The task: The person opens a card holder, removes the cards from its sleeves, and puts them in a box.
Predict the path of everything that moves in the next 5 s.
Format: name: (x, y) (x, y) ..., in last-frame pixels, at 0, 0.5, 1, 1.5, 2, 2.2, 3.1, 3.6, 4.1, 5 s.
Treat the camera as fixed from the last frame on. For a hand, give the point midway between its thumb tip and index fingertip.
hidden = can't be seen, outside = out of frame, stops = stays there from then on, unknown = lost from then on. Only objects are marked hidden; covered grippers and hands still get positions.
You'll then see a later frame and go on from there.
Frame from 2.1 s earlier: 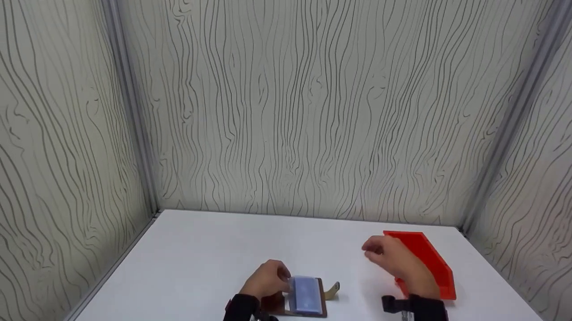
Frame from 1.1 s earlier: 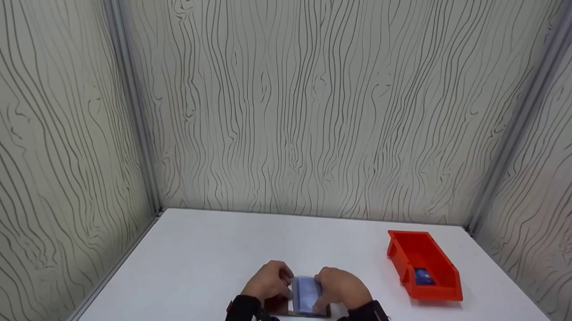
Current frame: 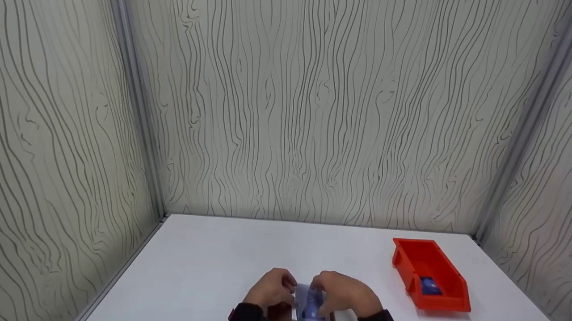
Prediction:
brown card holder with clear sleeves: (301, 305) (302, 306) (301, 304) (297, 309) (289, 309) (289, 309) (300, 308) stops
left hand: (301, 301) (301, 302) (300, 295) (295, 285) (287, 283) (288, 282) (305, 293) (304, 301) stops
right hand: (323, 309) (320, 298) (318, 289) (305, 303) (295, 318) (296, 319) (324, 305) (325, 313) (325, 315) (319, 317)

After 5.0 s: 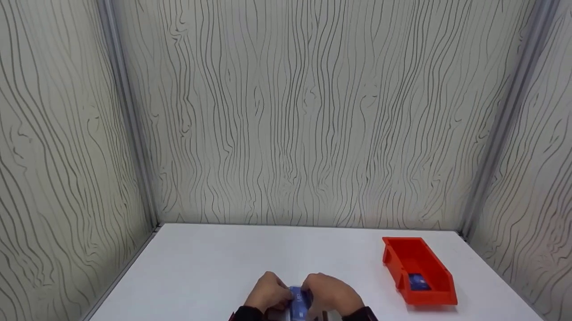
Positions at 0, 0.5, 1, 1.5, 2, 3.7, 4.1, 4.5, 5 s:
brown card holder with clear sleeves: (290, 308) (290, 307) (290, 306) (291, 308) (291, 308) (298, 310) (301, 308) stops
blue card: (300, 304) (299, 303) (300, 303) (300, 304) (299, 303) (297, 304) (294, 302) (291, 302) (288, 302)

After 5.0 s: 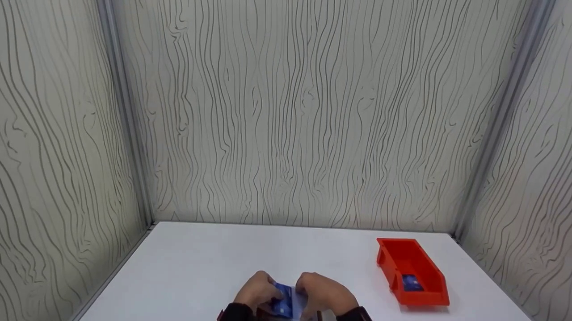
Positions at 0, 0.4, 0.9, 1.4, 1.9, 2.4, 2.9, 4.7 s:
blue card: (282, 301) (280, 295) (286, 270) (297, 257) (299, 257) (304, 259) (316, 252) (406, 274)
left hand: (286, 299) (283, 292) (288, 269) (298, 257) (301, 259) (302, 267) (292, 296) (289, 303)
right hand: (307, 313) (307, 314) (301, 284) (308, 263) (309, 262) (314, 260) (325, 254) (410, 273)

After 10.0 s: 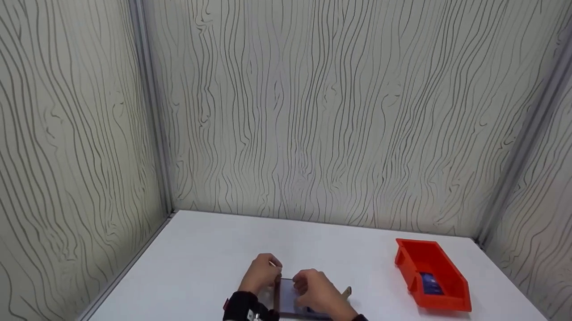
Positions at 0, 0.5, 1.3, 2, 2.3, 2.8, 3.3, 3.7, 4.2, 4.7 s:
left hand: (288, 276) (290, 277) (293, 277) (310, 292) (311, 299) stops
right hand: (303, 301) (299, 312) (299, 305) (324, 304) (325, 308) (323, 311) (321, 310) (323, 308) (324, 308) (318, 312)

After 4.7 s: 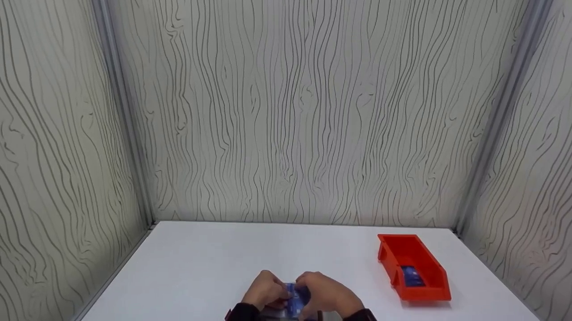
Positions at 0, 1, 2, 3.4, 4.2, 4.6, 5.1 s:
blue card: (295, 300) (293, 301) (292, 301) (280, 293) (277, 266) (278, 257) (288, 252)
left hand: (295, 302) (294, 302) (294, 302) (283, 292) (278, 267) (278, 259) (289, 253)
right hand: (304, 313) (303, 312) (304, 311) (304, 311) (304, 311) (302, 291) (304, 258)

